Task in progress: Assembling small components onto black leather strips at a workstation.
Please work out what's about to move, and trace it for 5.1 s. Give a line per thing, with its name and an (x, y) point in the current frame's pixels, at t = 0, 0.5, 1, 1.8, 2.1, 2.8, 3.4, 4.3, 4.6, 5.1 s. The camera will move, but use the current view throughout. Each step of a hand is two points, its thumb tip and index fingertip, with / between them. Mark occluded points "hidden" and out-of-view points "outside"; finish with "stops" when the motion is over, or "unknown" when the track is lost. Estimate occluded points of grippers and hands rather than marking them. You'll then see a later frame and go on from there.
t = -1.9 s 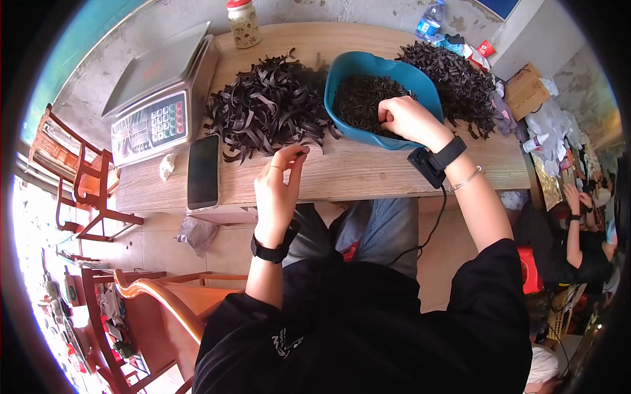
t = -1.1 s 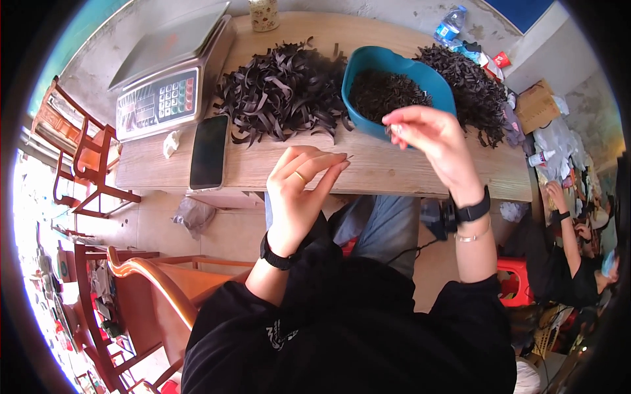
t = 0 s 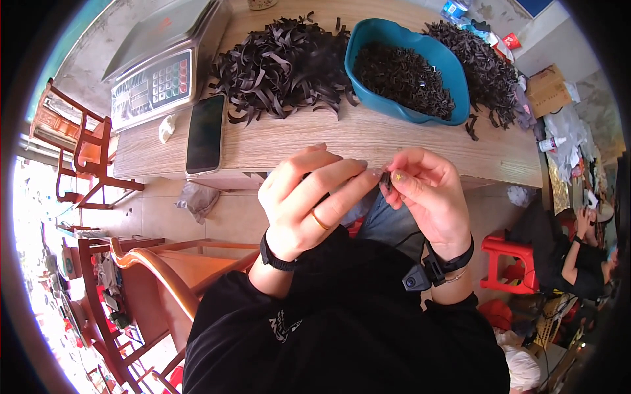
small black buckle: (386, 180) (384, 183) (384, 182) (393, 169) (382, 172) (377, 177) (379, 187) (377, 187) (376, 185) (374, 180)
left hand: (351, 187)/(371, 171) (348, 192)/(371, 172) (355, 191)/(371, 173) (361, 184)/(371, 167) (360, 187)/(371, 171) (372, 183)/(373, 170) (358, 188)/(358, 179) (353, 201)/(363, 190) (357, 203)/(362, 195) (366, 191)/(364, 171)
right hand: (399, 176)/(388, 164) (398, 179)/(388, 169) (393, 183)/(383, 169) (392, 186)/(396, 160) (381, 187)/(386, 164) (378, 187)/(391, 163) (370, 198)/(387, 174) (379, 199)/(385, 173) (384, 193)/(378, 176) (394, 179)/(390, 173)

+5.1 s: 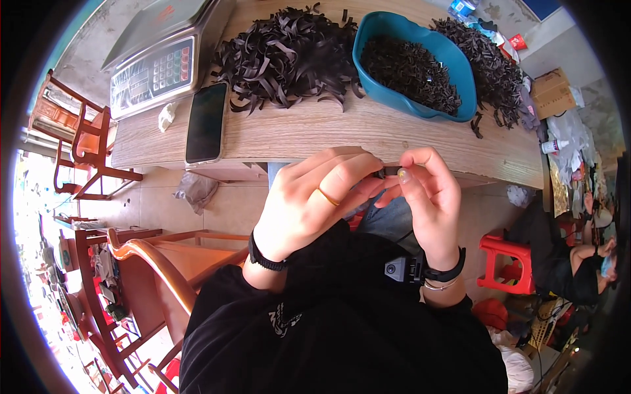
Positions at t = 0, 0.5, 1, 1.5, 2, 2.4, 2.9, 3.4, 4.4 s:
black leather strip: (390, 171) (386, 170) (373, 171) (423, 144) hidden hidden hidden hidden hidden
black leather strip: hidden hidden hidden hidden hidden (343, 107) (340, 102) (371, 136) (363, 144)
small black buckle: hidden hidden hidden hidden hidden hidden hidden (427, 127) (411, 157)
left hand: (371, 184)/(372, 163) (363, 178)/(365, 156) (366, 176)/(374, 154) (345, 142)/(343, 127) (329, 120)/(336, 111) (339, 117)/(342, 111) (335, 113)/(334, 107) (365, 154)/(373, 138) (370, 173)/(380, 159)
right hand: (401, 173)/(397, 166) (400, 175)/(394, 168) (380, 171)/(364, 162) (429, 150)/(429, 150) (470, 86)/(471, 77) (408, 91)/(403, 86) (406, 75)/(412, 78) (433, 133)/(418, 119) (414, 163)/(411, 151)

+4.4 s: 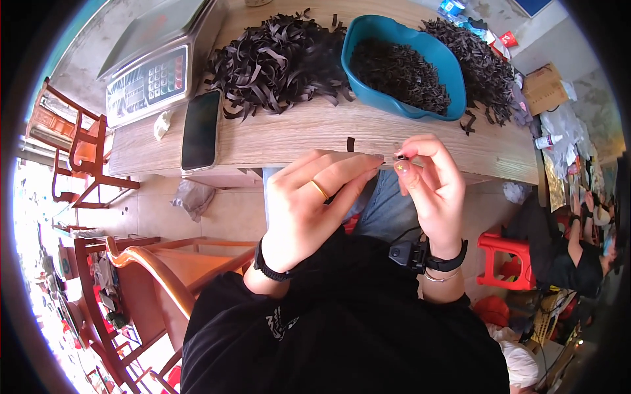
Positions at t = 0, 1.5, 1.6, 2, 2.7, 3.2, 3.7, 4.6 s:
black leather strip: (352, 147) (352, 149) (351, 149) (368, 174) (369, 171) (380, 165) (371, 163) (360, 179)
small black buckle: (400, 158) (397, 185) (398, 185) (387, 180) (380, 176) (379, 172) (375, 167) (368, 181)
left hand: (360, 175)/(369, 161) (363, 189)/(371, 179) (363, 188)/(370, 177) (361, 184)/(364, 173) (350, 175)/(355, 161) (358, 182)/(367, 170) (360, 175)/(357, 166) (360, 185)/(351, 173)
right hand: (403, 164)/(400, 152) (389, 189)/(398, 179) (390, 188)/(399, 178) (384, 183)/(395, 173) (383, 178)/(390, 170) (377, 187)/(385, 168) (374, 182)/(386, 159) (362, 194)/(378, 170)

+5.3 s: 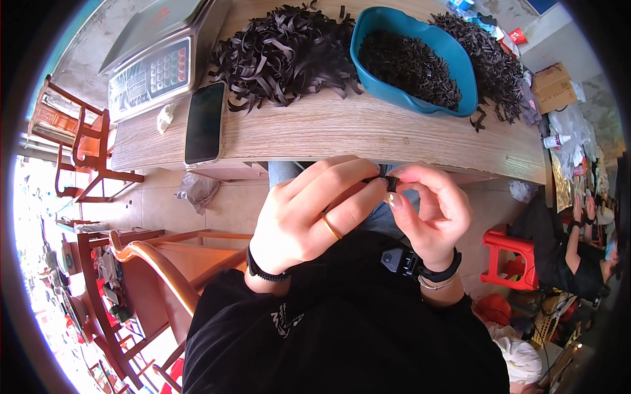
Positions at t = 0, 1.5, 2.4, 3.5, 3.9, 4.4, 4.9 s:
black leather strip: (384, 177) (383, 176) (378, 164) hidden hidden hidden hidden
small black buckle: (391, 183) (370, 175) (370, 167) hidden hidden hidden hidden
left hand: (360, 203)/(377, 180) (363, 187)/(362, 164) (366, 179)/(363, 153) (319, 103)/(320, 88) (324, 106)/(326, 96) (325, 103)/(327, 94) (347, 121)/(348, 111)
right hand: (386, 195)/(400, 171) (402, 178)/(393, 173) (383, 169)/(386, 172) (484, 95)/(491, 89) (407, 78)/(403, 70) (402, 71)/(407, 70) (425, 78)/(426, 70)

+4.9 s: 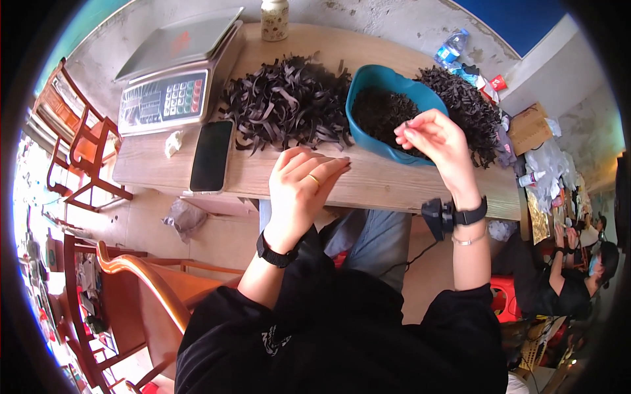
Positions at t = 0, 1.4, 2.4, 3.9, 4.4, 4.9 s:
black leather strip: (348, 163) (375, 198) (366, 196) (364, 210) (371, 220) (378, 219)
small black buckle: (405, 126) (378, 203) (372, 204) (373, 221) (375, 222) (367, 220)
left hand: (341, 170)/(343, 161) (358, 211)/(365, 197) (360, 208)/(358, 198) (353, 233)/(360, 219) (361, 236)/(365, 221) (356, 227)/(361, 209)
right hand: (409, 134)/(410, 127) (376, 217)/(378, 195) (366, 218)/(380, 197) (376, 229)/(375, 211) (378, 227)/(372, 215) (383, 224)/(384, 218)

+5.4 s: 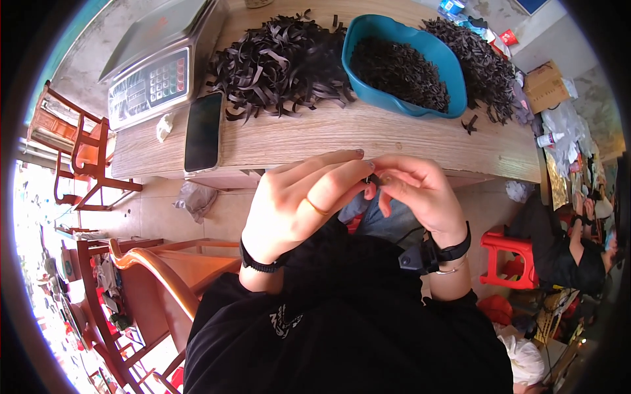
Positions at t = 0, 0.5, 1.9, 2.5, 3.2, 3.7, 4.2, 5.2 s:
black leather strip: (376, 179) (362, 178) hidden hidden hidden hidden hidden hidden
small black buckle: (368, 179) (351, 180) hidden hidden hidden hidden hidden hidden
black leather strip: hidden hidden (302, 108) (320, 113) (342, 127) (396, 198) (392, 190) (389, 170)
small black buckle: hidden hidden hidden hidden (421, 74) (411, 193) (398, 194) (396, 180)
left hand: (357, 186)/(361, 163) (349, 188)/(351, 164) (295, 108)/(297, 104) (314, 116)/(314, 106) (335, 133)/(332, 124) (372, 206)/(382, 190) (372, 210)/(383, 187) (368, 199)/(382, 175)
right hand: (381, 177)/(366, 171) (360, 186)/(356, 181) (407, 97)/(402, 88) (406, 100)/(402, 95) (428, 69)/(423, 79) (400, 209)/(410, 176) (383, 213)/(399, 184) (380, 195)/(392, 170)

